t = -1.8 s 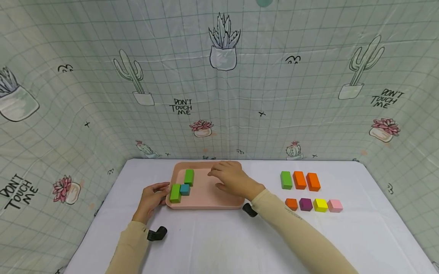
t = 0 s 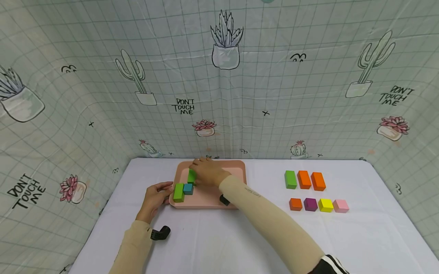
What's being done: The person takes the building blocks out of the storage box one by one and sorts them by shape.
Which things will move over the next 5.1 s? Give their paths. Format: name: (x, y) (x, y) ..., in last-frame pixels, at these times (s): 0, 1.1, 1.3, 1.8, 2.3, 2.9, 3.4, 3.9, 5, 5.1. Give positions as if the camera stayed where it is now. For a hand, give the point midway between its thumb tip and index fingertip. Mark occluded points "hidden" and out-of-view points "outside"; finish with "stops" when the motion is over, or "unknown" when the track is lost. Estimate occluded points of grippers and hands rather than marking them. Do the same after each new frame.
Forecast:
green rectangular block: (192, 177) (192, 177) (196, 179) (204, 177) (214, 173) (236, 166) (262, 167) (296, 169) (341, 178) (340, 179)
right hand: (194, 174) (193, 177) (197, 175) (205, 174) (215, 170) (236, 165) (264, 166) (297, 169) (339, 178) (338, 178)

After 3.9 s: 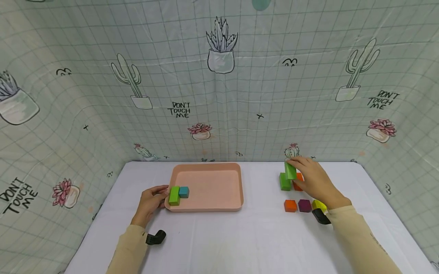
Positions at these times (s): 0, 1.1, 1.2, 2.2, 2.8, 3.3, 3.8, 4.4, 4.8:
green rectangular block: (290, 170) (333, 179) (332, 180) (326, 183) stops
right hand: (291, 170) (332, 179) (331, 180) (323, 182) (303, 172) (276, 175) (250, 180) (221, 186) (205, 187)

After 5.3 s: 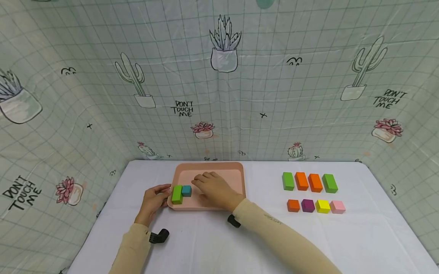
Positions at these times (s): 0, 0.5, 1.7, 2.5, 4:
teal cube: (187, 191) (187, 191) (186, 191) (195, 187) (250, 175)
right hand: (198, 187) (192, 186) (190, 189) (199, 184) (252, 175)

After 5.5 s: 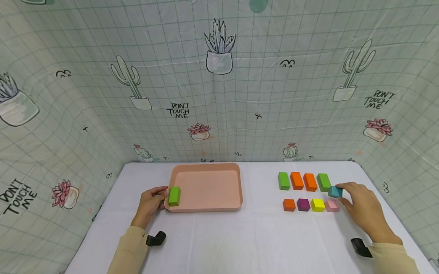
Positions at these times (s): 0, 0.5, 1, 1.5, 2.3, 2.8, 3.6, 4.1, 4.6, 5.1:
teal cube: (335, 192) (350, 200) (349, 205) stops
right hand: (337, 193) (353, 200) (350, 204) (348, 203) (292, 186) (252, 185) (208, 186) (192, 191) (183, 192) (179, 193)

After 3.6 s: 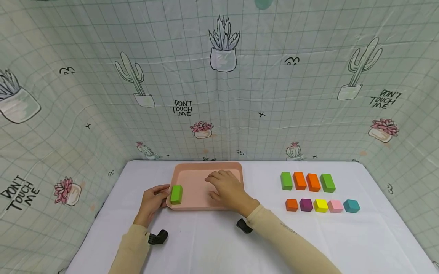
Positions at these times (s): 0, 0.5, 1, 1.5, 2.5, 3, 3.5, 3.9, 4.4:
green rectangular block: (176, 194) (176, 194) (176, 194) (176, 194) (177, 194) (184, 191) (200, 185) (214, 180) (232, 175)
right hand: (210, 185) (194, 190) (185, 190) (181, 192) (181, 192) (188, 189) (203, 182) (218, 177) (236, 174)

